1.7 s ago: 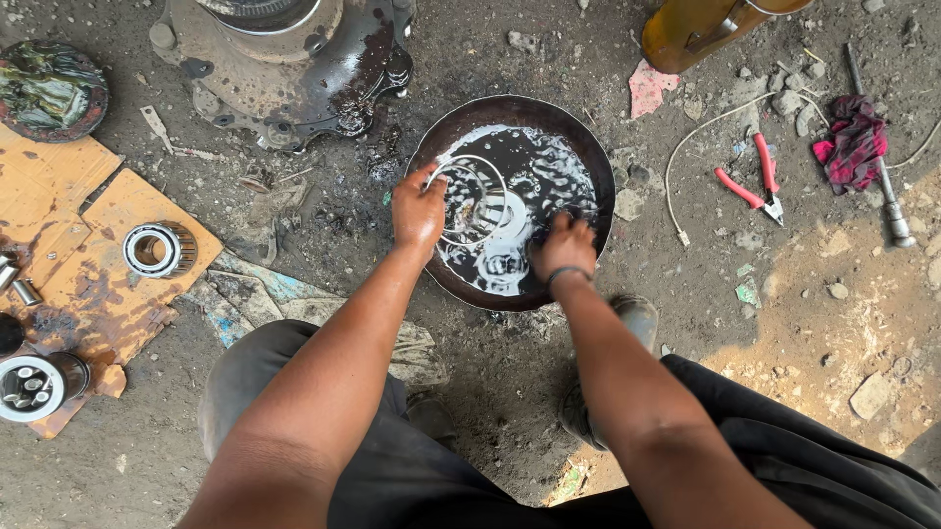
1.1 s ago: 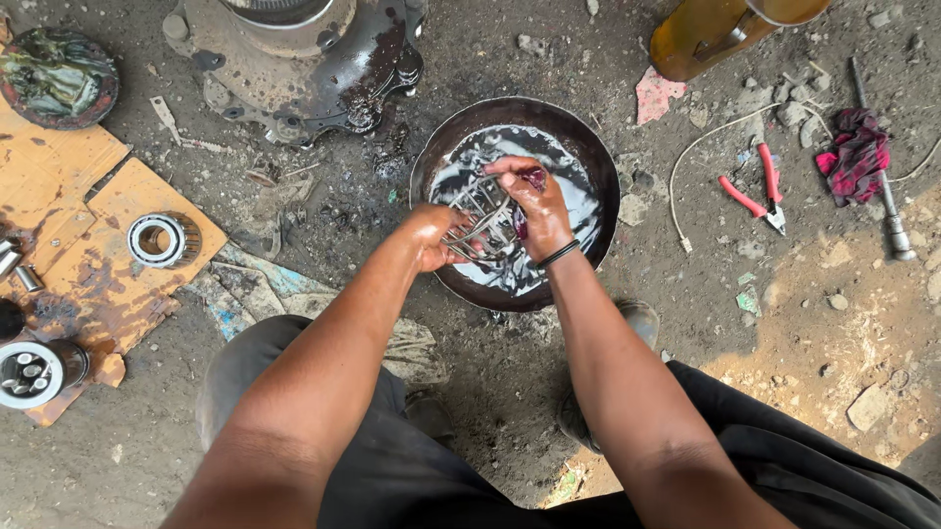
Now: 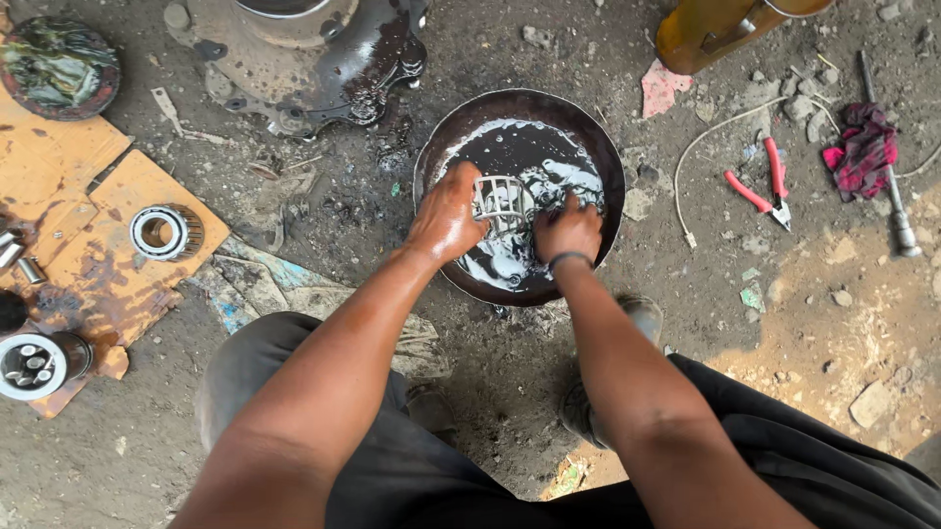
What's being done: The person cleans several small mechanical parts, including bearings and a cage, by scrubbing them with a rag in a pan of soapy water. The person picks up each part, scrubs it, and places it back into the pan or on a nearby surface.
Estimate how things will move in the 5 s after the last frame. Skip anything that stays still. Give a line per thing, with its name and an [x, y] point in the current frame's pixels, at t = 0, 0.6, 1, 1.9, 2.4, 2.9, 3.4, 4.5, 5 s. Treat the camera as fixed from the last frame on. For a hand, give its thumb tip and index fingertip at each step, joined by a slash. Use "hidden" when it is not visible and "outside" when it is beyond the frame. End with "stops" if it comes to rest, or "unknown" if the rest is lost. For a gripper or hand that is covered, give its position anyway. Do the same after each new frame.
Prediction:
wet dark red rag: [559, 215] [529, 249] [488, 188] [510, 193] [532, 207] [560, 216] [543, 227] [485, 218] [499, 217]
left hand: [487, 220]/[477, 182] [483, 222]/[477, 182] [481, 222]/[473, 196] [481, 217]/[481, 194] [485, 226]/[492, 205] [479, 228]/[480, 197] [484, 213]/[459, 171] [484, 248]/[473, 179] [498, 227]/[483, 178]
right hand: [540, 223]/[565, 204] [527, 263]/[529, 243] [485, 195]/[494, 180] [500, 210]/[496, 179] [520, 223]/[516, 205] [555, 200]/[559, 195] [545, 217]/[544, 198] [489, 237]/[477, 232] [511, 202]/[506, 191]

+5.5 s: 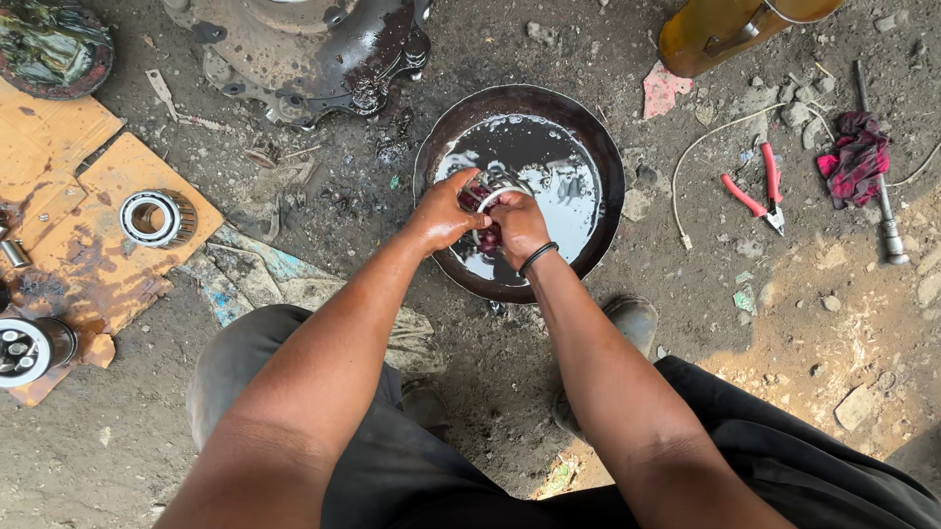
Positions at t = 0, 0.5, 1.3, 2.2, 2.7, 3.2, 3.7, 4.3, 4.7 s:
metal bearing cage: [493, 197] [471, 169] [473, 208] [511, 200] [485, 193] [469, 196] [495, 200] [490, 201] [500, 175]
wet dark red rag: [488, 223] [513, 199] hidden [515, 210] [542, 233] [542, 230] [512, 178] [513, 192] [516, 184]
left hand: [487, 222]/[476, 166] [474, 199]/[442, 159] [479, 178]/[467, 182] [487, 205]/[490, 200] [484, 184]/[457, 184] [477, 180]/[454, 186] [485, 209]/[471, 199] [496, 215]/[479, 204] [509, 205]/[482, 182]
right hand: [488, 210]/[480, 206] [533, 190]/[530, 184] [477, 241]/[474, 239] [554, 184]/[536, 184] [524, 261]/[533, 237] [535, 257]/[534, 234] [490, 206]/[487, 185] [484, 218]/[495, 211] [494, 229]/[490, 228]

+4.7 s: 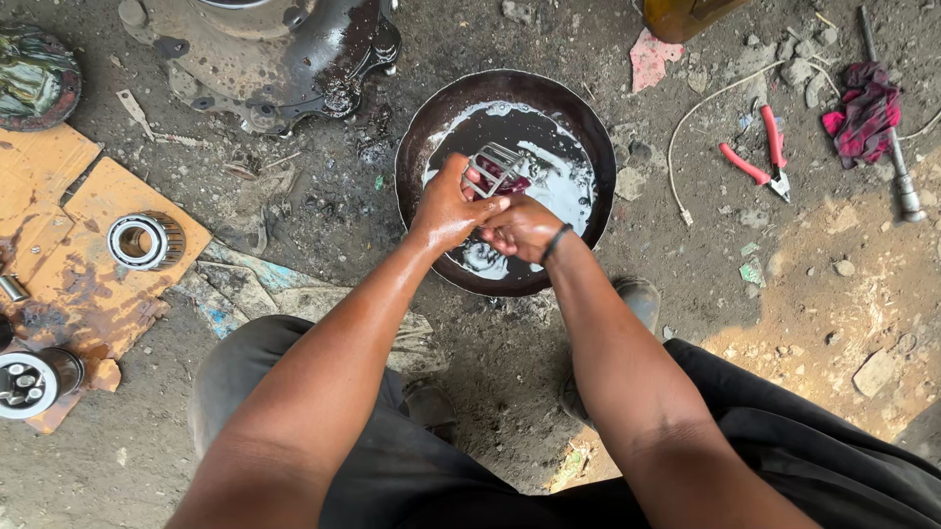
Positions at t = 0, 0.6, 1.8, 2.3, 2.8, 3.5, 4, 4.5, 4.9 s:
metal bearing cage: [493, 170] [529, 205] [526, 204] [508, 189] [596, 71] [578, 101] [497, 148] outside [631, 19]
wet dark red rag: [509, 179] [517, 166] [504, 194] [489, 193] [510, 194] stops
left hand: [503, 201]/[474, 179] [499, 218]/[514, 206] [497, 206]/[500, 196] [475, 200]/[472, 178] [485, 263]/[480, 248] [507, 259]/[475, 249] [475, 132]/[476, 135] [460, 132]/[471, 163] [497, 173]/[476, 196]
right hand: [490, 225]/[485, 224] [530, 178]/[525, 188] [558, 169]/[548, 172] [534, 167]/[532, 172] [580, 91]/[594, 86] [561, 142]/[569, 140] [488, 204]/[495, 164] [595, 12]/outside [599, 86]/[597, 91]

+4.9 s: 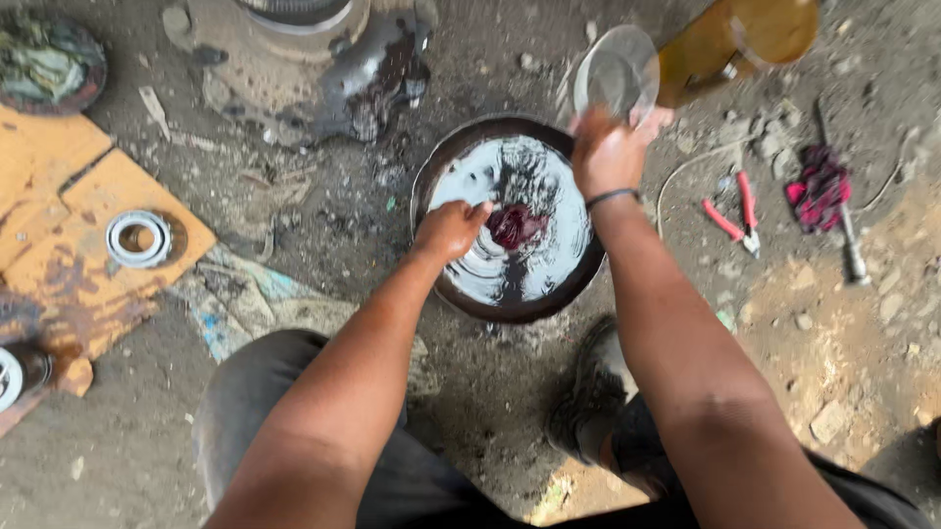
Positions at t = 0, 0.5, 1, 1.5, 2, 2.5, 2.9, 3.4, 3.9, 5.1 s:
metal bearing cage: [616, 78] [579, 156] [497, 199] [472, 202] [463, 207] [477, 222] [480, 226] [466, 226] [468, 219] [498, 239]
wet dark red rag: [515, 226] [515, 226] [515, 226] [519, 248] [530, 244] [521, 221] [517, 232] [513, 265] [520, 253] [522, 248]
left hand: [489, 204]/[466, 224] [496, 208]/[474, 211] [476, 202]/[474, 187] [464, 182]/[449, 191] [455, 184]/[448, 195] [451, 176]/[450, 194] [455, 182]/[458, 195] [442, 187]/[439, 205] [470, 214]/[475, 218] [496, 252]/[491, 209]
right hand: [586, 133]/[583, 137] [552, 185]/[549, 178] [550, 185]/[523, 189] [532, 232]/[536, 231] [539, 239]/[546, 223] [517, 208]/[504, 202] [521, 200]/[515, 202] [509, 266]/[508, 260] [536, 238]/[524, 235] [511, 194]/[506, 202]

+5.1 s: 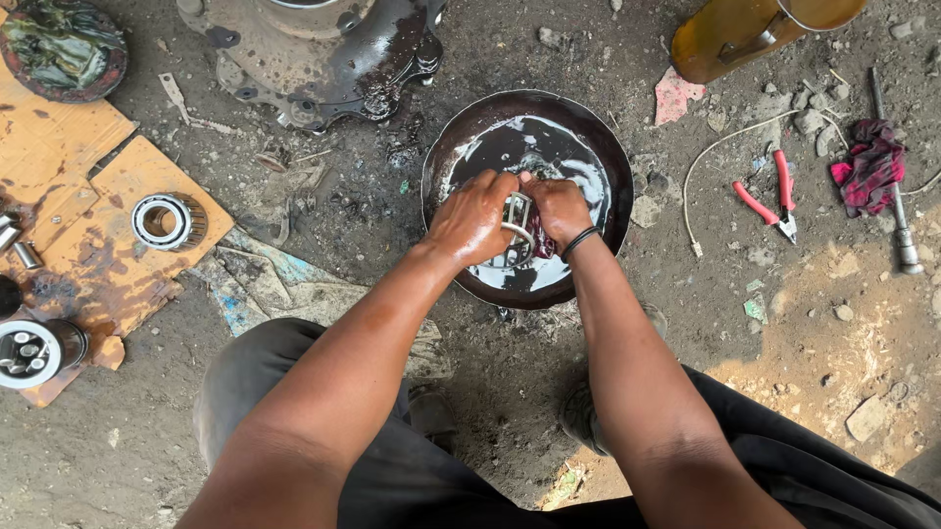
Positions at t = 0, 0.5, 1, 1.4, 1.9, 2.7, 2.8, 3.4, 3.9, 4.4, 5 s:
metal bearing cage: [515, 220] [501, 209] [492, 192] [480, 183] [484, 188] [506, 196] [470, 192] outside outside [75, 259] [75, 259]
wet dark red rag: [540, 229] [544, 230] [547, 230] [552, 215] [502, 165] [565, 186] [571, 188] [552, 204] [539, 224] [558, 239] [551, 230]
flat metal washer: hidden hidden hidden hidden hidden hidden hidden [506, 201] [506, 201] [510, 211] [513, 223]
left hand: [513, 234]/[507, 189] [488, 217]/[494, 196] [492, 205]/[478, 172] [470, 191]/[465, 153] [473, 201]/[479, 166] [499, 165]/[455, 150] [481, 154]/[449, 148] [17, 228]/[55, 246] [81, 169]/[91, 183] [524, 237]/[518, 238] [518, 237]/[501, 243]
right hand: [530, 174]/[525, 182] [507, 168]/[509, 185] [544, 250]/[560, 226] [540, 251]/[553, 218] [517, 177]/[521, 176] [554, 192]/[562, 191] [562, 189]/[568, 190] [548, 210]/[559, 206] [533, 249]/[554, 212] [557, 261]/[568, 232] [550, 255]/[561, 236]

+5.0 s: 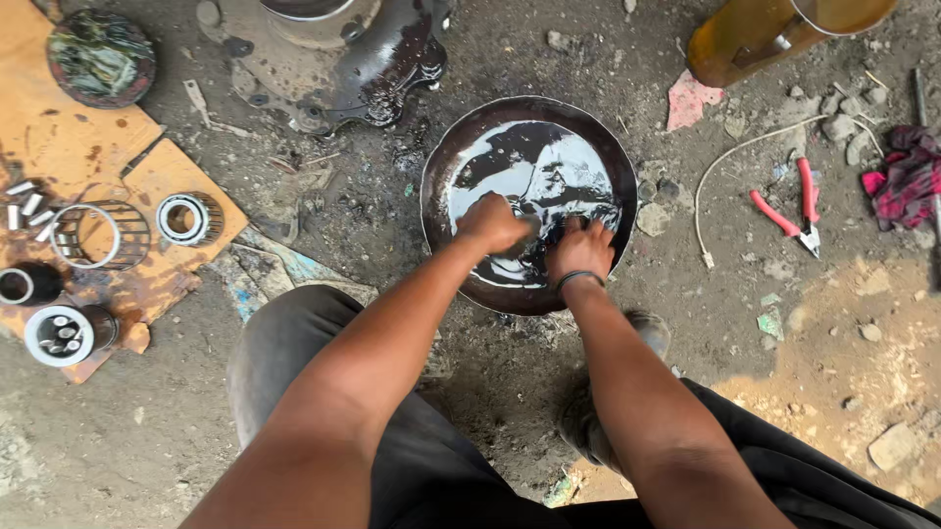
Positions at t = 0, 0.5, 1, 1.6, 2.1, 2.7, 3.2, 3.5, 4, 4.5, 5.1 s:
wet dark red rag: [562, 231] [558, 241] [485, 198] [573, 229] [556, 237] [564, 231] [571, 227] [562, 233] [514, 213] [529, 233] [553, 244]
flat metal washer: [523, 223] [491, 205] [472, 224] [491, 218] [484, 219] [493, 224] [495, 222] [484, 226] [483, 223] [504, 232] [480, 223]
left hand: [523, 237]/[507, 242] [492, 162]/[519, 186] [482, 175]/[501, 196] [487, 175]/[523, 203] [474, 178]/[509, 186] [491, 188]/[520, 202] [488, 180]/[529, 199] [478, 185]/[510, 202] [478, 188]/[503, 195] [503, 198]/[520, 203] [471, 183]/[501, 194]
right hand: [560, 257]/[572, 237] [547, 266]/[549, 243] [488, 213]/[495, 206] [553, 254]/[565, 225] [544, 264]/[554, 241] [504, 207]/[506, 197] [551, 240]/[569, 226] [547, 252]/[554, 237] [519, 223]/[525, 211] [531, 232]/[539, 232] [544, 258]/[551, 243]

